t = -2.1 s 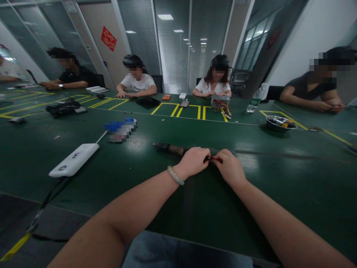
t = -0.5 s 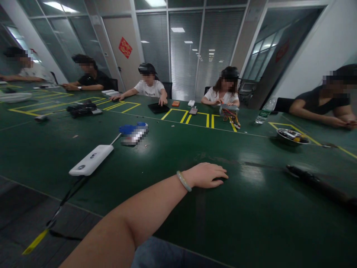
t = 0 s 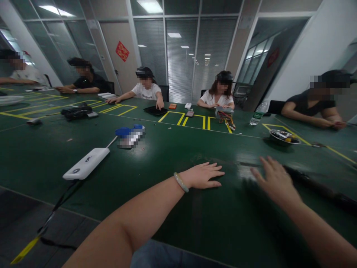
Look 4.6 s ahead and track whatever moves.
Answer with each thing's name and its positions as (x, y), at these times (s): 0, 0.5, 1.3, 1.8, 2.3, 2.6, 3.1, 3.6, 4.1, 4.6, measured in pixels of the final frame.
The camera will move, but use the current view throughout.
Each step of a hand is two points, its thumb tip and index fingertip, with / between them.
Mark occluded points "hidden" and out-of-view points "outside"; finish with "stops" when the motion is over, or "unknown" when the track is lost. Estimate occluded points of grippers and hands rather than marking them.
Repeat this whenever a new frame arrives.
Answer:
black and brown corded electric screwdriver: (324, 189) (324, 189) hidden hidden (306, 185) (241, 166) (198, 160) (194, 160) (188, 158) (189, 159)
left hand: (221, 186)/(226, 173) (235, 178)/(235, 163) (221, 188)/(226, 173) (221, 188)/(227, 173) (223, 189)/(227, 166) (227, 187)/(230, 160) (212, 168)/(215, 148) (215, 168)/(219, 159) (207, 164)/(210, 157) (212, 168)/(213, 163)
right hand: (256, 170)/(264, 159) (192, 181)/(190, 164) unknown

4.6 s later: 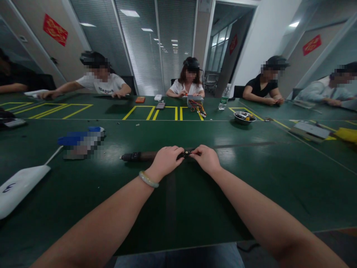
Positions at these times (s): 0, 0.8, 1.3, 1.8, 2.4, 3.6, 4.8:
black and brown corded electric screwdriver: (156, 156) (158, 155) (158, 155) (158, 155) (158, 155) (148, 155) hidden
left hand: (184, 158)/(184, 154) (184, 158)/(184, 154) (183, 158)/(184, 155) (183, 158)/(184, 154) (183, 159)/(184, 154) (183, 159)/(184, 154) (190, 171)/(191, 168)

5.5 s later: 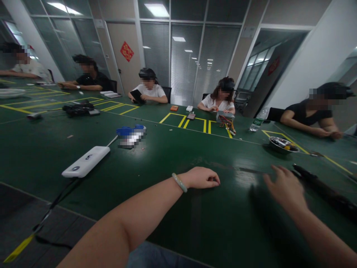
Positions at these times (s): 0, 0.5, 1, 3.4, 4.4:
black and brown corded electric screwdriver: (329, 195) (329, 195) (329, 195) (262, 174) (204, 162)
left hand: (219, 186)/(219, 184) (208, 180)/(213, 179) (212, 182)/(215, 176) (225, 195)/(228, 168) (215, 174)/(218, 162)
right hand: (267, 173)/(271, 166) (195, 178)/(191, 170) (195, 180)/(192, 172) (280, 183)/(281, 179) (245, 193)/(247, 191)

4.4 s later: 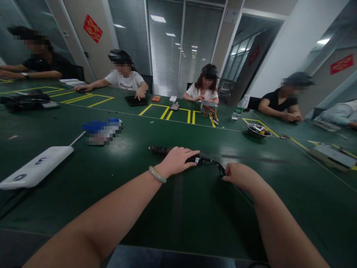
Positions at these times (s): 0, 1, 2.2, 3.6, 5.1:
left hand: (196, 164)/(200, 151) (194, 166)/(196, 162) (195, 166)/(197, 163) (196, 166)/(195, 165) (197, 166)/(200, 159)
right hand: (225, 179)/(227, 176) (207, 164)/(206, 165) (203, 167)/(203, 169) (202, 167)/(203, 169) (200, 163)/(200, 164)

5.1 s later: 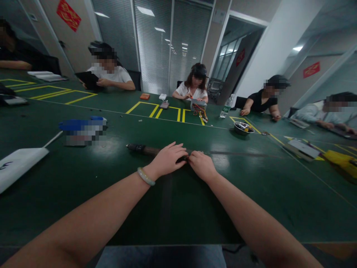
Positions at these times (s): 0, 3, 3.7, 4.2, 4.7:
black and brown corded electric screwdriver: (158, 153) (268, 166) (268, 166) (217, 158) (170, 152)
left hand: (185, 162)/(188, 156) (187, 177)/(195, 164) unknown
right hand: (189, 159)/(189, 161) (227, 152)/(234, 139) unknown

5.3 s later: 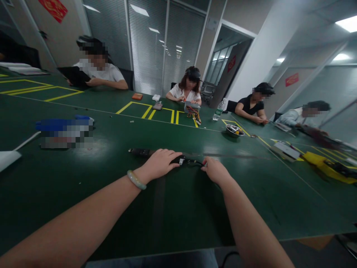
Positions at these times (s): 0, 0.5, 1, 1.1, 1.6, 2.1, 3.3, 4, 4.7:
black and brown corded electric screwdriver: (158, 156) (150, 159) (152, 160) stops
left hand: (180, 165)/(182, 154) (174, 161)/(176, 154) (181, 168)/(183, 161) (180, 170)/(183, 163) stops
right hand: (203, 169)/(204, 165) (197, 159)/(199, 158) (197, 167)/(198, 168) (197, 162)/(197, 163) (190, 165)/(188, 164) (190, 167)/(190, 167) stops

